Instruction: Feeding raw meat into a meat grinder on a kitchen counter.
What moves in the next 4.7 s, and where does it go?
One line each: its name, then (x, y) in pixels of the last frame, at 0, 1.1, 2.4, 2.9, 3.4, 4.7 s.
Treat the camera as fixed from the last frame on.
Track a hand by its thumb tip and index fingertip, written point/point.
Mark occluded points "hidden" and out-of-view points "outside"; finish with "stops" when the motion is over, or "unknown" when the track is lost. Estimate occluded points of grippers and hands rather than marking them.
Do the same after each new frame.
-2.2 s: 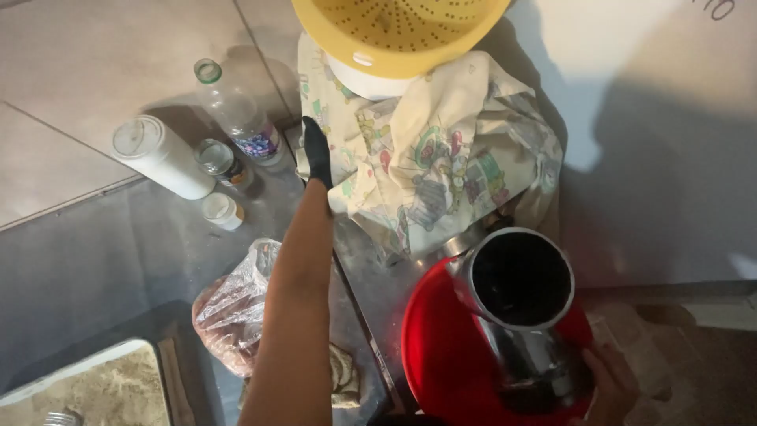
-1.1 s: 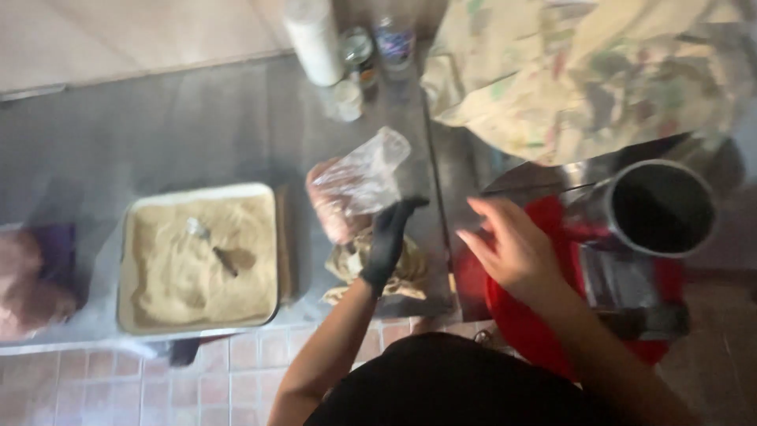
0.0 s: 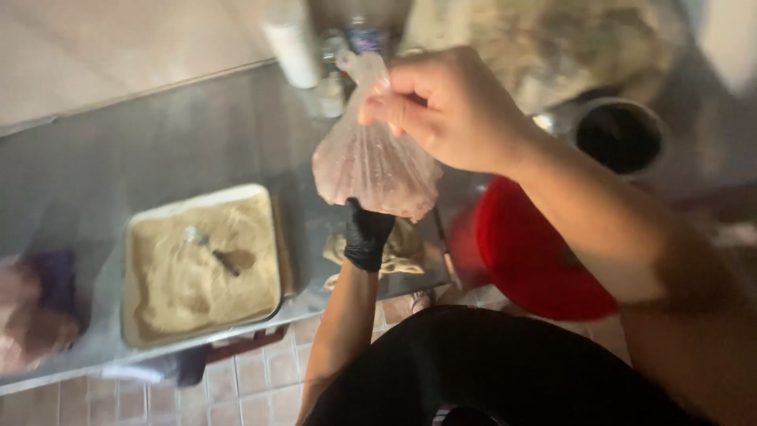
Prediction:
clear plastic bag: (374, 154) (592, 130) (642, 101) (666, 97) (681, 99) (653, 84)
raw meat pieces: (374, 181) (576, 159) (625, 147) (649, 150) (662, 154) (642, 146)
left hand: (346, 178)/(348, 166) (521, 66)/(530, 84) (619, 153)/(591, 107) (638, 58)/(630, 87) (638, 50)/(636, 75) (556, 74)/(563, 83)
right hand: (365, 103)/(368, 120) (742, 73)/(702, 100) (653, 65)/(642, 78) (689, 82)/(659, 67) (701, 92)/(665, 107) outside/(689, 86)

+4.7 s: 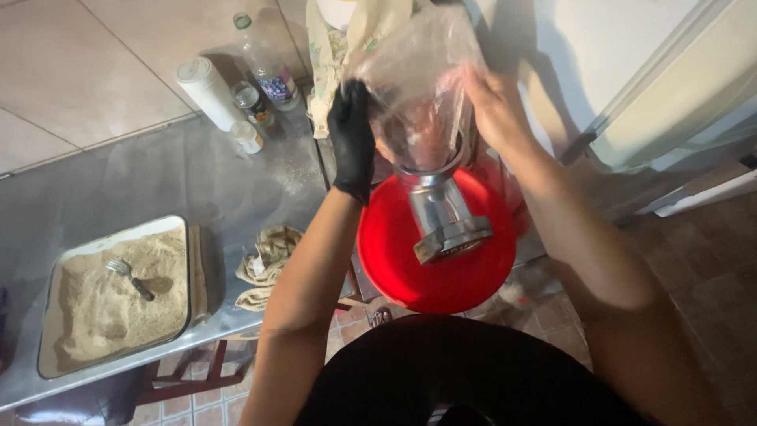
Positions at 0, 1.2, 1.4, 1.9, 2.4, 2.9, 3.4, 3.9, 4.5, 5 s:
clear plastic bag: (421, 89) (444, 92) (441, 94) (438, 92) (436, 84) (434, 91) (431, 98) stops
left hand: (361, 88)/(368, 95) (404, 109)/(399, 74) (410, 118)/(403, 94) (438, 117)/(421, 98) (433, 118)/(413, 101) (429, 100)/(428, 105) (426, 110)/(422, 117) (427, 113)/(421, 117) (427, 113)/(421, 119) (426, 108)/(426, 111)
right hand: (468, 71)/(443, 87) (460, 54)/(454, 78) (459, 44)/(450, 61) (448, 38)/(442, 55) (444, 79)/(466, 44) (431, 102)/(433, 106) (432, 106)/(435, 110) (430, 106)/(434, 112) (433, 108)/(437, 115) (435, 97)/(444, 107)

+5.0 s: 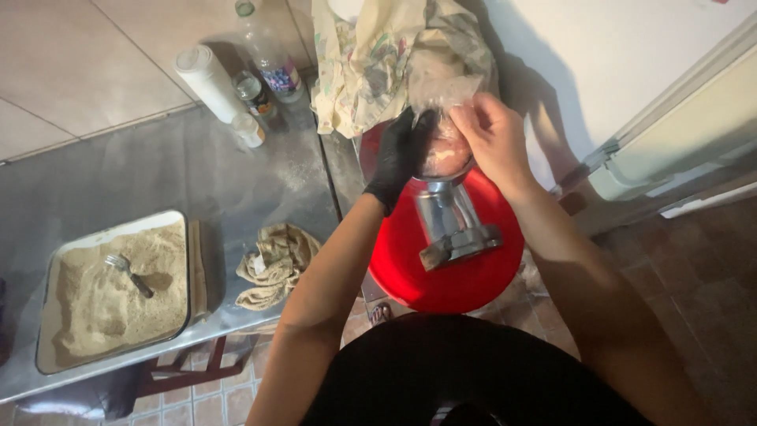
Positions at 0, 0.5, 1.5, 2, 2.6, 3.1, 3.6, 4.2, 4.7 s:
clear plastic bag: (445, 104) (444, 88) (443, 104) (445, 106) (442, 103) (420, 64) (260, 107) (255, 224) (255, 224)
left hand: (438, 112)/(437, 115) (438, 107)/(439, 99) (447, 126)/(434, 112) (443, 128)/(435, 114) (438, 121)/(435, 116) (374, 48)/(391, 37) (220, 114)/(227, 109) (282, 172)/(246, 164) (447, 199)/(426, 146)
right hand: (449, 104)/(457, 114) (445, 67)/(449, 79) (457, 149)/(448, 138) (457, 148)/(447, 134) (466, 141)/(459, 117) (492, 143)/(484, 117) (523, 181)/(511, 168) (524, 216)/(520, 194) (530, 259)/(529, 234)

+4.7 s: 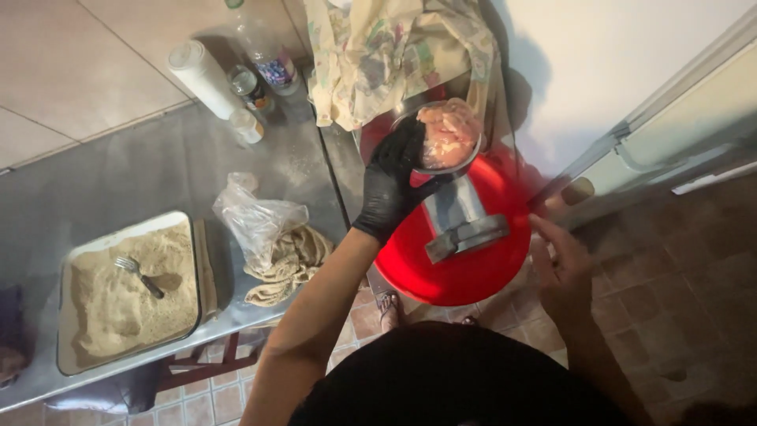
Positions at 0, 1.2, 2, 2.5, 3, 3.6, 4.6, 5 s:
left hand: (447, 185)/(423, 131) (449, 178)/(443, 162) (447, 175)/(442, 161) (443, 177)/(412, 130) (447, 177)/(430, 146) (470, 169)/(465, 115) (472, 161)/(444, 129) (488, 165)/(450, 127)
right hand: (533, 243)/(532, 218) (532, 250)/(526, 227) (519, 240)/(516, 217) (527, 249)/(525, 226) (522, 235)/(517, 214) (532, 237)/(528, 216) (519, 230)/(513, 207) (519, 230)/(515, 207)

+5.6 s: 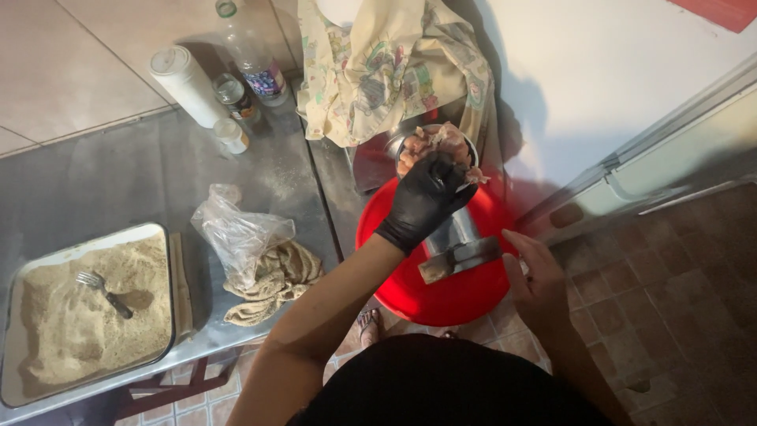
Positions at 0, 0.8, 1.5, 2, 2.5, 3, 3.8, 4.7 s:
raw meat pieces: (434, 148) (436, 146) (435, 141) (429, 145) (431, 146) (419, 148) (416, 146) (453, 157)
left hand: (474, 190)/(459, 170) (478, 182)/(466, 160) (469, 158)/(456, 130) (475, 181)/(470, 157) (482, 175)/(466, 169) (478, 185)/(462, 146) (475, 191)/(462, 154) (476, 197)/(448, 138)
right hand: (508, 254)/(504, 232) (503, 266)/(500, 242) (527, 263)/(525, 234) (528, 249)/(523, 225) (526, 251)/(523, 227) (540, 262)/(537, 240) (541, 263)/(539, 239) (523, 254)/(517, 233)

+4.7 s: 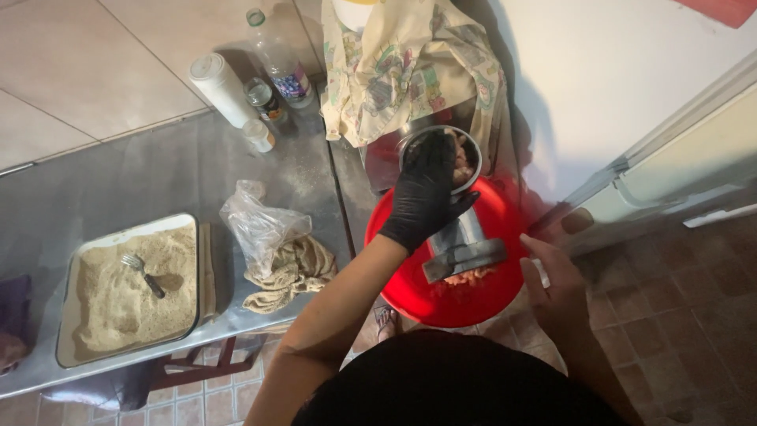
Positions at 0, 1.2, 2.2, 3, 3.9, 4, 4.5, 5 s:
raw meat pieces: (457, 159) (432, 145) (431, 143) (438, 155) (437, 149) (438, 150) (460, 163) (428, 148)
left hand: (479, 199)/(452, 139) (478, 190)/(469, 162) (471, 193)/(459, 165) (466, 205)/(458, 179) (478, 194)/(463, 183) (475, 190)/(459, 182) (473, 185)/(464, 158) (480, 202)/(469, 167)
right hand: (525, 259)/(520, 238) (532, 274)/(530, 249) (549, 298)/(551, 275) (540, 289)/(541, 268) (524, 292)/(524, 270) (525, 294)/(525, 273) (526, 296)/(527, 276) (518, 286)/(518, 265)

